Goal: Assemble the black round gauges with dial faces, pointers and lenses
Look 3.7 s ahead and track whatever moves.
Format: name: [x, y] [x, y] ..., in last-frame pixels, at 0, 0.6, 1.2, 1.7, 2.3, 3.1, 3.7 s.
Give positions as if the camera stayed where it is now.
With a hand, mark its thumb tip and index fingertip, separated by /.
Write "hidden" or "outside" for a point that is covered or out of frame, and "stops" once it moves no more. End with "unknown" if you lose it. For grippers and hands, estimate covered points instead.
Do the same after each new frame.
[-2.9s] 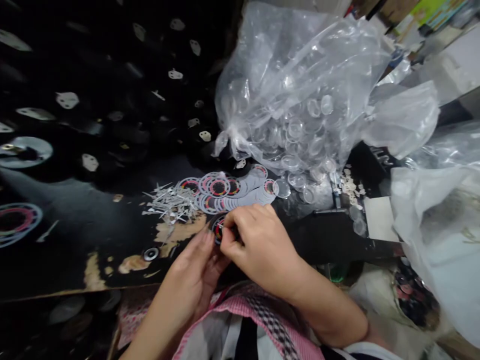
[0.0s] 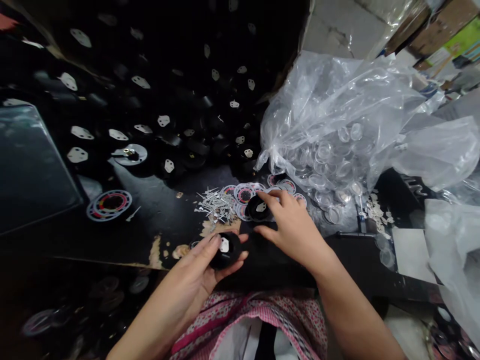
black round gauge housing with metal plate: [225, 249] [188, 208] [216, 210] [227, 220] [236, 226] [242, 222] [239, 239]
black round gauge housing with metal plate: [259, 209] [208, 177] stops
round dial face with red markings: hidden hidden [259, 200] [254, 221] [267, 221] [246, 224] [240, 241]
left hand: [223, 231]/[233, 229] [178, 197]/[192, 196] [210, 201]/[216, 201] [213, 211]/[229, 208] [228, 218]/[238, 216] [238, 219]/[244, 211] [244, 240]/[245, 224]
right hand: [257, 221]/[258, 192] [245, 205]/[245, 187] [261, 202]/[260, 189] [263, 214]/[258, 207] [273, 212]/[272, 206] [257, 217]/[258, 216] [249, 233]/[252, 227]

